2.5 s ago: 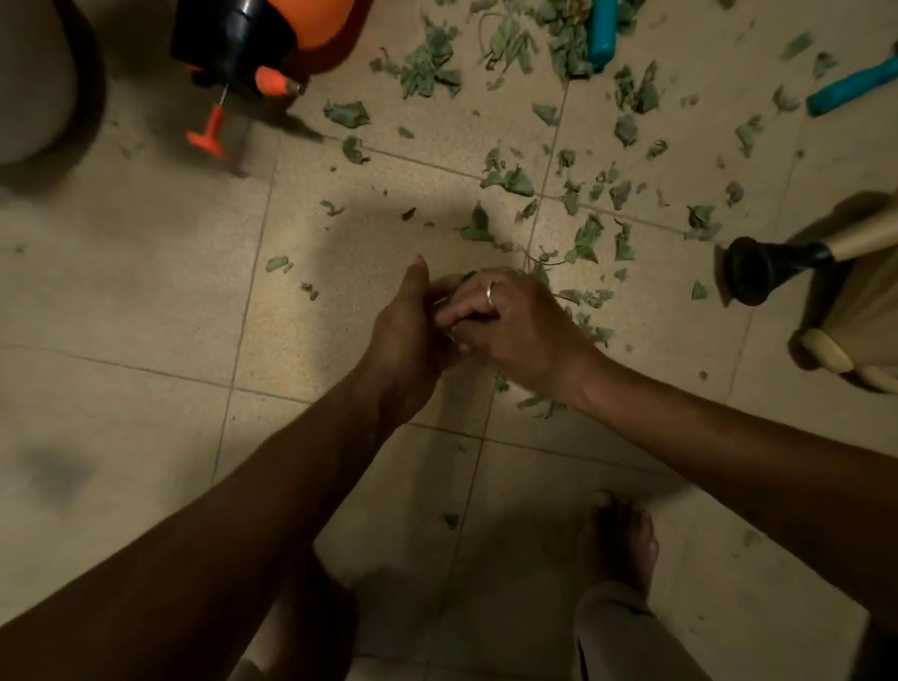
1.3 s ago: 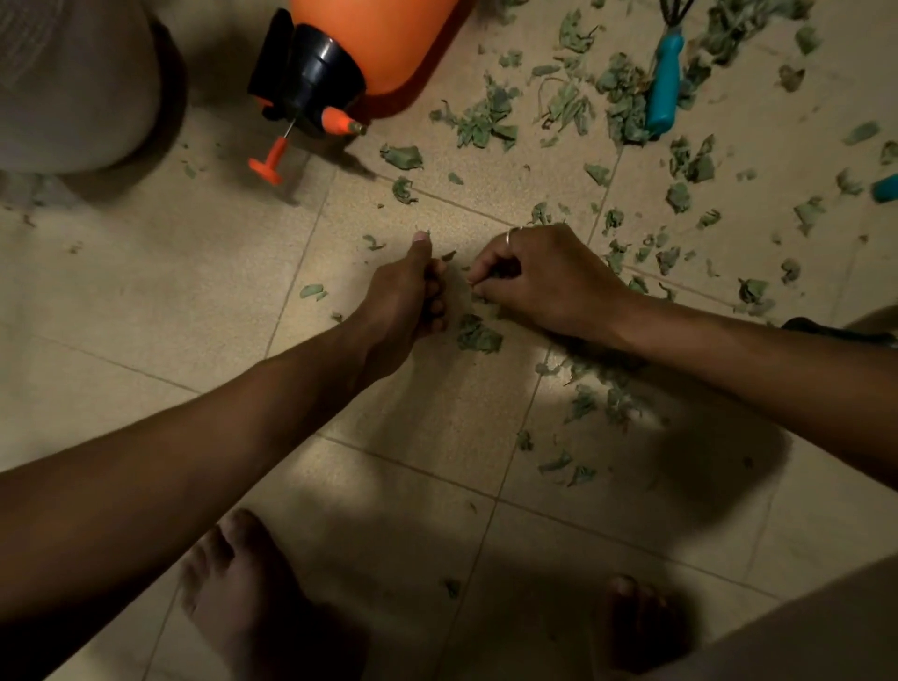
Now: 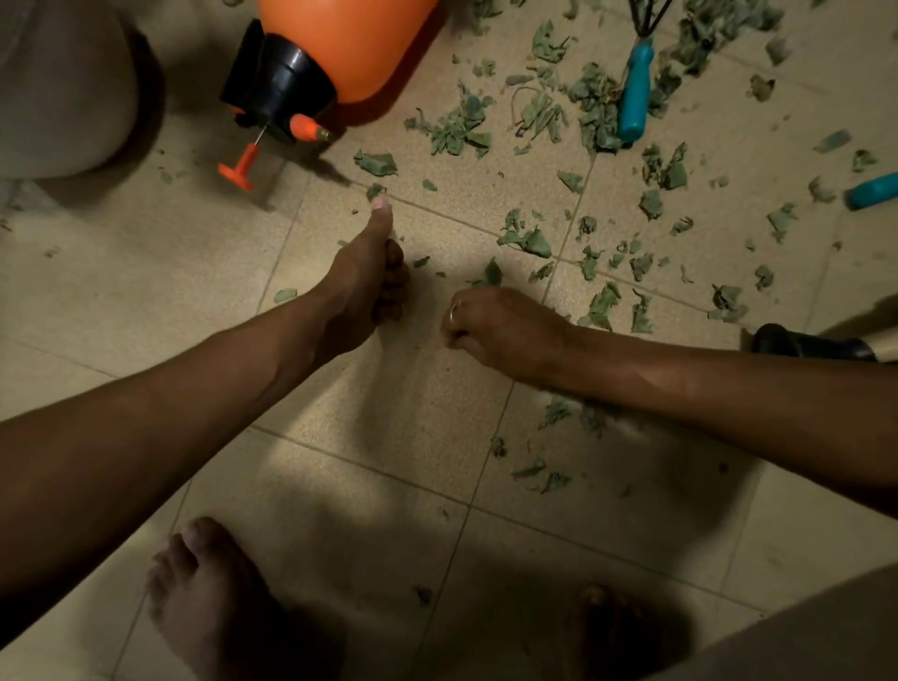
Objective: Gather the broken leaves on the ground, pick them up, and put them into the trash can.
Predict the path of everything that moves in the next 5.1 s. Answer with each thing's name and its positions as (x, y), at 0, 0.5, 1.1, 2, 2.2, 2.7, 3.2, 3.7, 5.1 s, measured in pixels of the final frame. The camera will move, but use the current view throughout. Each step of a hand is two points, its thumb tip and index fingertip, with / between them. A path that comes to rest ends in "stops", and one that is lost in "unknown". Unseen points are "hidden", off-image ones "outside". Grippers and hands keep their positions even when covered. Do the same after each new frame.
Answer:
bunch of broken green leaves: hidden (449, 279) (468, 269) (497, 255) (488, 276) (468, 268) (448, 261) (482, 273) (526, 296)
left hand: (379, 197)/(387, 263) (429, 194)/(510, 247) (421, 190)/(446, 250) (486, 172)/(557, 227) (494, 195)/(533, 246) (425, 170)/(438, 232) (440, 180)/(474, 239) (492, 180)/(529, 250) (535, 223)/(579, 274)
right hand: (458, 338)/(450, 341) (452, 273)/(451, 265) (532, 235)/(520, 195) (503, 241)/(499, 221) (495, 242)/(501, 216) (497, 312)/(474, 275) (494, 242)/(490, 228) (493, 254)/(491, 258) (541, 276)/(544, 261)

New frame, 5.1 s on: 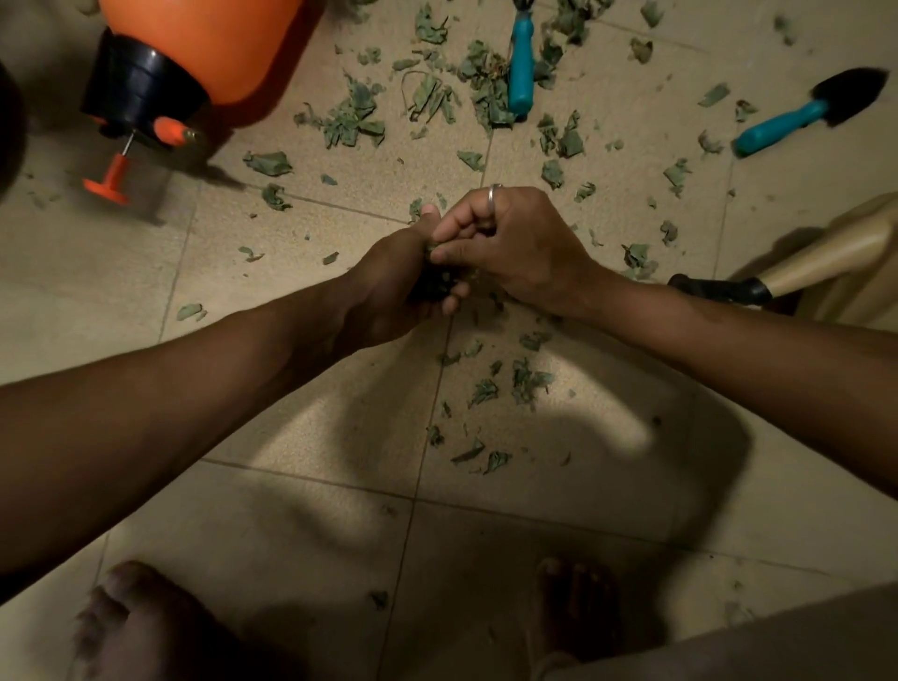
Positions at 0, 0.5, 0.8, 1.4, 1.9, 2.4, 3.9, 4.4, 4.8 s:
bunch of broken green leaves: (435, 278) (433, 290) (428, 282) (417, 264) (427, 262) hidden (453, 269) (421, 264) (398, 261)
left hand: (429, 203)/(484, 249) (449, 201)/(475, 260) (432, 188)/(426, 242) (438, 188)/(444, 244) (413, 168)/(486, 232) (461, 193)/(465, 241) (467, 194)/(485, 246) (380, 155)/(390, 223) (410, 202)/(433, 219)
right hand: (438, 254)/(439, 239) (442, 266)/(447, 261) (477, 265)/(455, 212) (462, 254)/(461, 260) (441, 241)/(443, 242) (491, 231)/(487, 227) (469, 252)/(454, 248) (492, 255)/(483, 235) (459, 226)/(455, 207)

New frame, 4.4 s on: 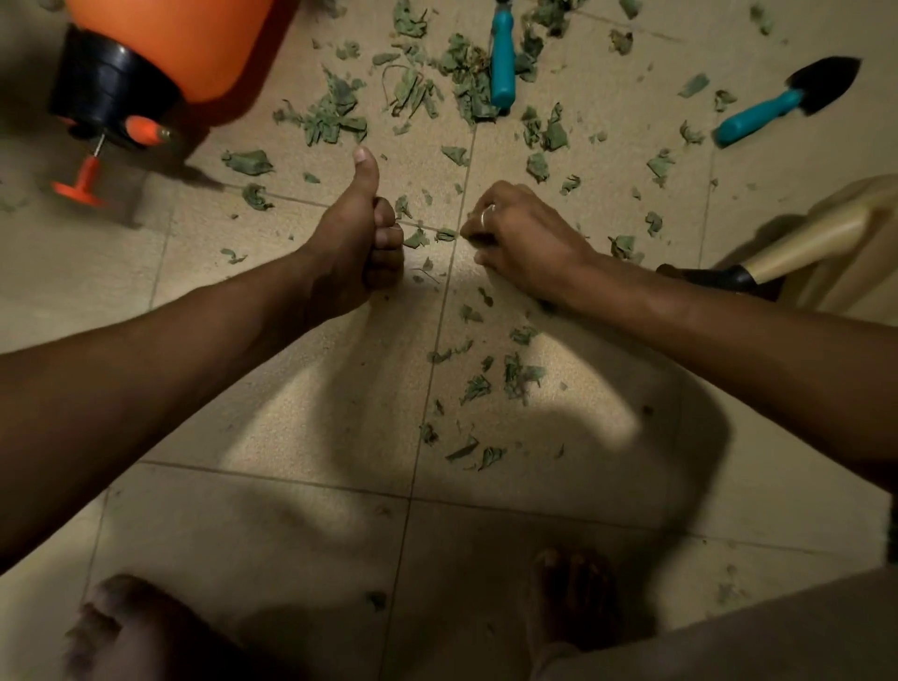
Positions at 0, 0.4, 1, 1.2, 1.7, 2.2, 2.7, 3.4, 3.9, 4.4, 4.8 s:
bunch of broken green leaves: (408, 261) (385, 258) (392, 263) hidden hidden hidden (366, 246) (344, 240) (329, 236) (305, 234) (285, 233)
left hand: (362, 152)/(375, 221) (395, 198)/(419, 215) (389, 168)/(442, 211) (374, 166)/(387, 221) (316, 146)/(339, 208) (335, 164)/(365, 211) (356, 160)/(407, 216) (322, 154)/(334, 222) (303, 170)/(352, 195) (250, 150)/(306, 206) (250, 167)/(303, 214)
right hand: (480, 251)/(470, 230) (445, 221)/(440, 202) (395, 241)/(390, 241) (437, 196)/(423, 207) (408, 260)/(413, 237) (394, 215)/(396, 204) (380, 216)/(371, 215) (396, 231)/(385, 219) (323, 209)/(333, 187) (323, 143)/(311, 107) (330, 146)/(318, 142)

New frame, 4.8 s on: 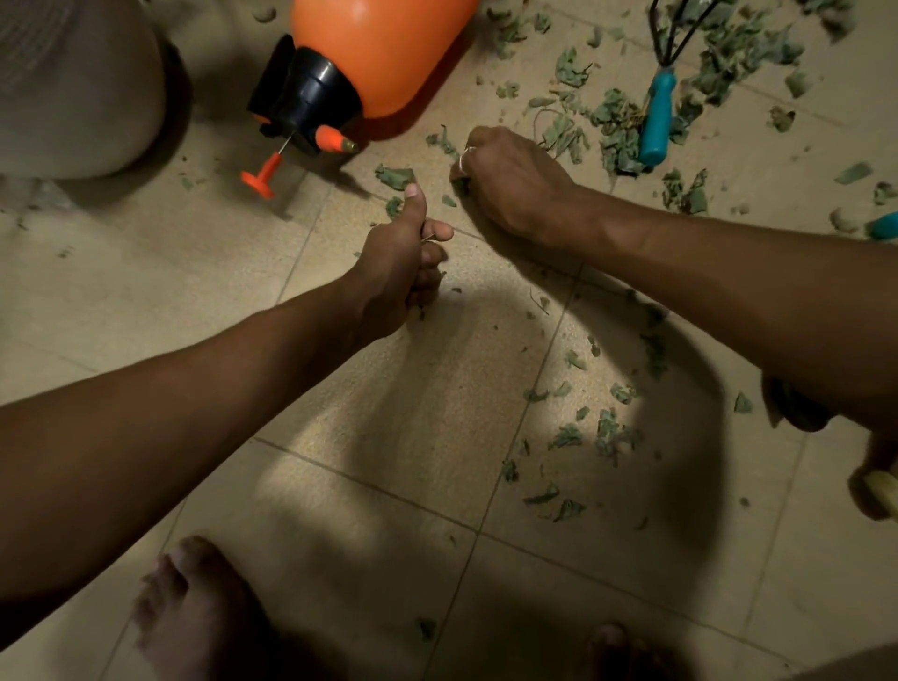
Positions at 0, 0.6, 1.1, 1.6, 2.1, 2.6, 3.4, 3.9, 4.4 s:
bunch of broken green leaves: (425, 250) (444, 254) (401, 272) (351, 284) (363, 276) (452, 281) (570, 312) (605, 321) (641, 330)
left hand: (412, 186)/(446, 236) (411, 167)/(491, 215) (380, 177)/(433, 220) (344, 226)/(346, 265) (350, 230)/(379, 241) (435, 186)/(508, 224) (620, 227)/(612, 284) (669, 230)/(655, 278) (673, 245)/(717, 317)
right hand: (479, 176)/(466, 170) (435, 248)/(438, 230) (417, 255)/(414, 259) (370, 256)/(375, 189) (396, 236)/(388, 204) (448, 252)/(448, 246) (644, 331)/(629, 300) (682, 364)/(662, 362) (671, 307)/(667, 298)

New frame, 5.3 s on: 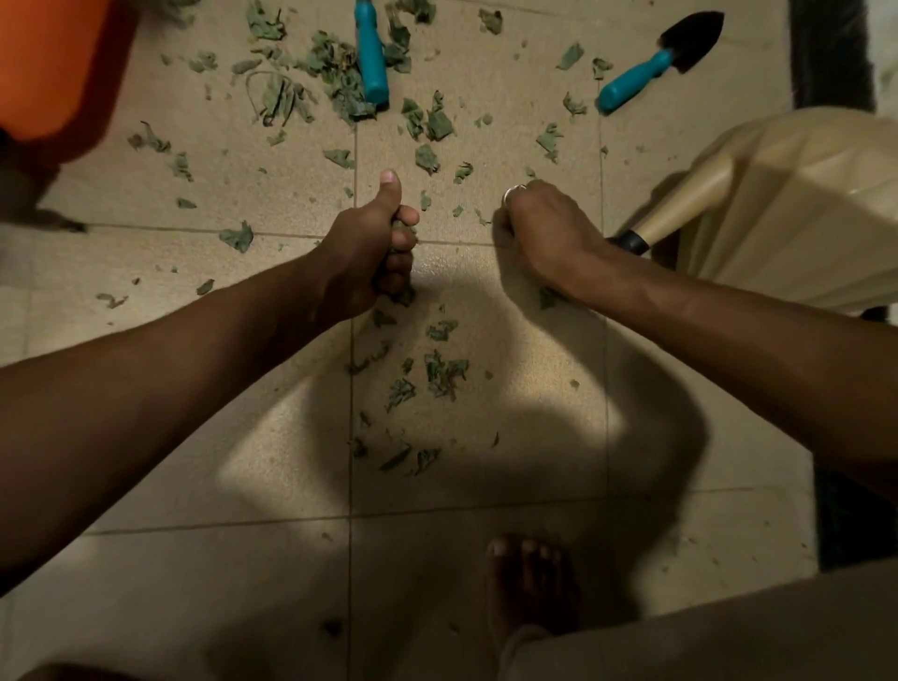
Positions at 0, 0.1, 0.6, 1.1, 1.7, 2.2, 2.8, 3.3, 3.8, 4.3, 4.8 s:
bunch of broken green leaves: (393, 256) (392, 253) (386, 265) (364, 259) (355, 258) (370, 261) (433, 261) (430, 278) (436, 257) (393, 274) (377, 270)
left hand: (391, 173)/(412, 222) (390, 172)/(409, 220) (370, 158)/(443, 219) (360, 167)/(372, 227) (362, 173)/(373, 224) (333, 163)/(423, 216) (442, 178)/(459, 244) (452, 180)/(457, 231) (425, 158)/(486, 212) (402, 178)/(414, 231) (383, 164)/(396, 216)
right hand: (534, 223)/(517, 222) (529, 230)/(510, 232) (384, 241)/(391, 229) (405, 168)/(402, 146) (409, 181)/(403, 196) (356, 233)/(354, 228) (469, 208)/(459, 217) (556, 198)/(547, 202) (441, 222)/(440, 216) (469, 202)/(461, 182) (453, 235)/(455, 238)

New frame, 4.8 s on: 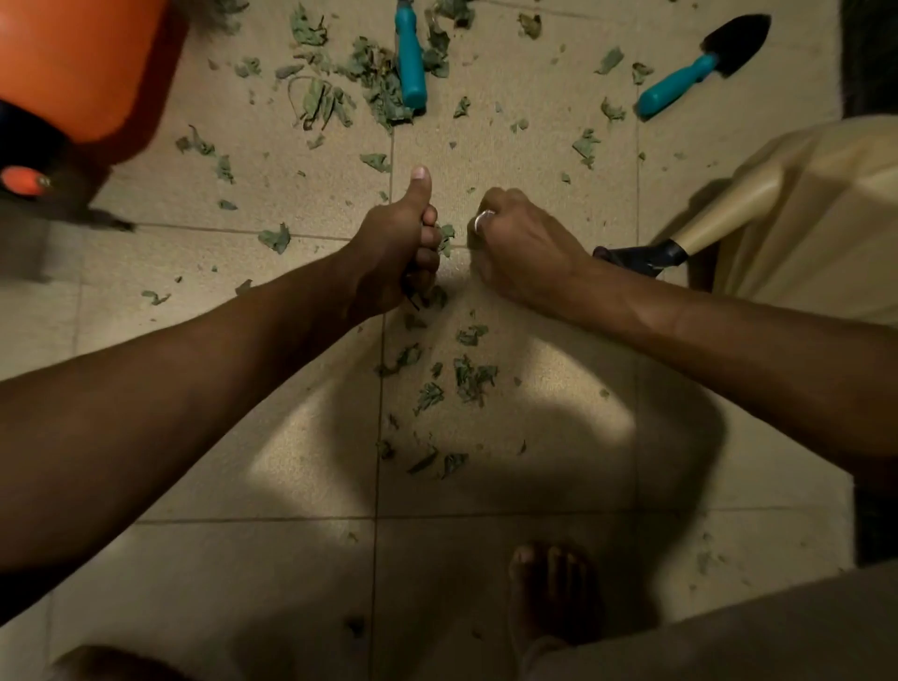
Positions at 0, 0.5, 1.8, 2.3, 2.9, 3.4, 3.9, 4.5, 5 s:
bunch of broken green leaves: (411, 274) (370, 272) (340, 366) hidden hidden outside outside outside hidden
left hand: (422, 169)/(432, 221) (365, 154)/(379, 207) unknown
right hand: (487, 240)/(488, 243) (449, 226)/(436, 239) unknown

